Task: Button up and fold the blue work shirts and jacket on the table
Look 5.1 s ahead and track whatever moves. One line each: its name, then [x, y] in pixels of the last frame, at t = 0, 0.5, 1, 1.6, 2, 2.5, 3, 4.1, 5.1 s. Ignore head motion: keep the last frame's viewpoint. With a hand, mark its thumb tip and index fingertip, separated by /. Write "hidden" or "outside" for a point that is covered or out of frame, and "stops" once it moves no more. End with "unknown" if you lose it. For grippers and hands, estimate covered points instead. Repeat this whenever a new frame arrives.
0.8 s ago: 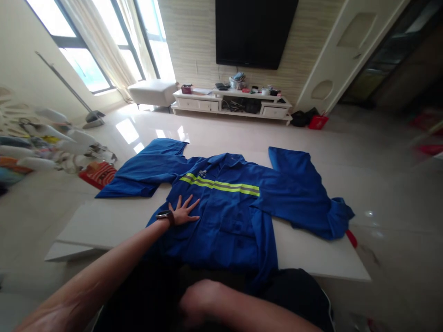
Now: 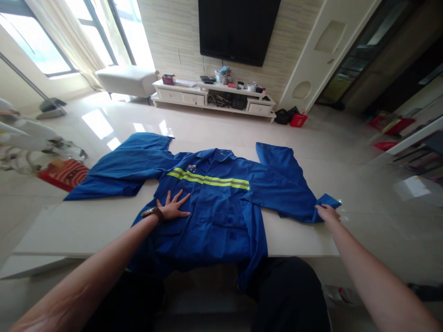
blue work jacket with yellow reflective stripes: [210, 205] [209, 204] [209, 203] [213, 207] [205, 207] [204, 208] [207, 204] [209, 195] [209, 191]
left hand: [191, 213]/[189, 194] [190, 213]/[189, 194] [190, 213]/[189, 194] [192, 205]/[191, 188] [145, 195]/[142, 185] [156, 207]/[155, 195] [187, 220]/[185, 200] [198, 224]/[206, 208] [193, 221]/[195, 220]

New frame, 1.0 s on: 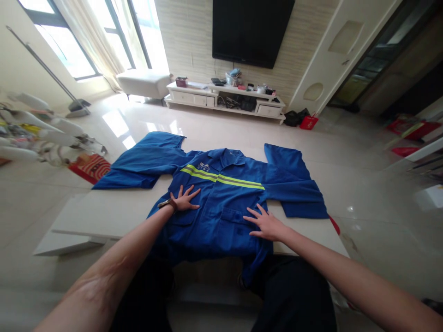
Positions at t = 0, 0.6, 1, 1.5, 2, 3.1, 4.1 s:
blue work jacket with yellow reflective stripes: [218, 198] [221, 203] [214, 202] [213, 203] [216, 199] [218, 191] [219, 187]
left hand: [200, 207]/[200, 189] [202, 199]/[201, 184] [160, 188]/[157, 179] [170, 199]/[169, 188] [197, 213]/[195, 195] [207, 217]/[215, 203] [204, 214]/[205, 213]
right hand: [253, 233]/[245, 216] [264, 215]/[256, 196] [226, 241]/[221, 224] [224, 237]/[222, 219] [228, 227]/[225, 211] [223, 171]/[225, 165] [212, 238]/[215, 237]

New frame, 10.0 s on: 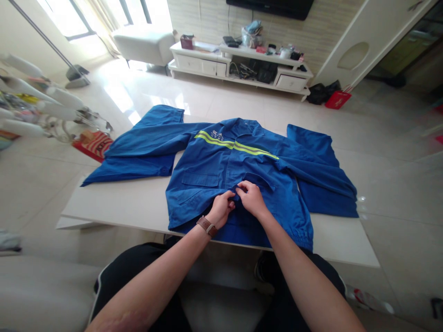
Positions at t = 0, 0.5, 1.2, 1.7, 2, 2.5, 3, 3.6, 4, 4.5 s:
left hand: [234, 194]/[232, 197] [236, 193]/[233, 196] [239, 193]/[234, 197] [239, 194]/[234, 197] [239, 193]/[234, 196] [239, 191]/[235, 195] [240, 192]/[234, 196] [237, 189]/[234, 193] [239, 199]/[235, 206] [256, 242]/[255, 261]
right hand: [237, 188]/[236, 191] [237, 188]/[236, 191] [237, 187]/[237, 190] [237, 186]/[237, 190] [237, 187]/[236, 190] [237, 186]/[236, 190] [237, 186]/[236, 190] [238, 185]/[238, 190] [247, 179]/[247, 184] [256, 178]/[258, 183]

